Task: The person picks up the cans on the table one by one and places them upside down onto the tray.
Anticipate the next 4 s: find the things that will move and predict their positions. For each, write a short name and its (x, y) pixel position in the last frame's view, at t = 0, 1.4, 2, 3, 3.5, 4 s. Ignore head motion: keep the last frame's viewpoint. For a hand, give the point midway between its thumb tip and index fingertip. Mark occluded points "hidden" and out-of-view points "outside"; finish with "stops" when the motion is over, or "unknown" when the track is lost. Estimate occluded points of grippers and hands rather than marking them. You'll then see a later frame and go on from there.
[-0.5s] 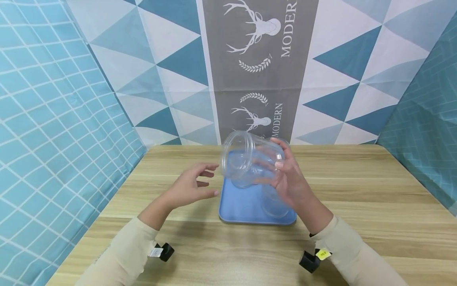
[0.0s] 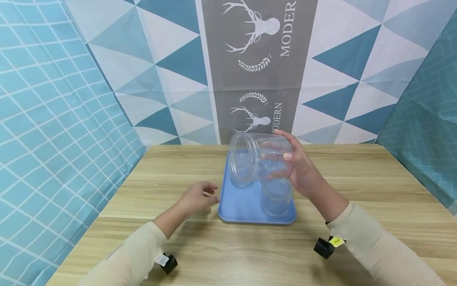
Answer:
clear wide-mouth plastic can: (260, 158) (255, 171) (247, 180) (241, 194) stops
left hand: (214, 195) (216, 205) stops
right hand: (275, 144) (252, 157) (237, 169) (226, 187) (224, 189) (223, 191)

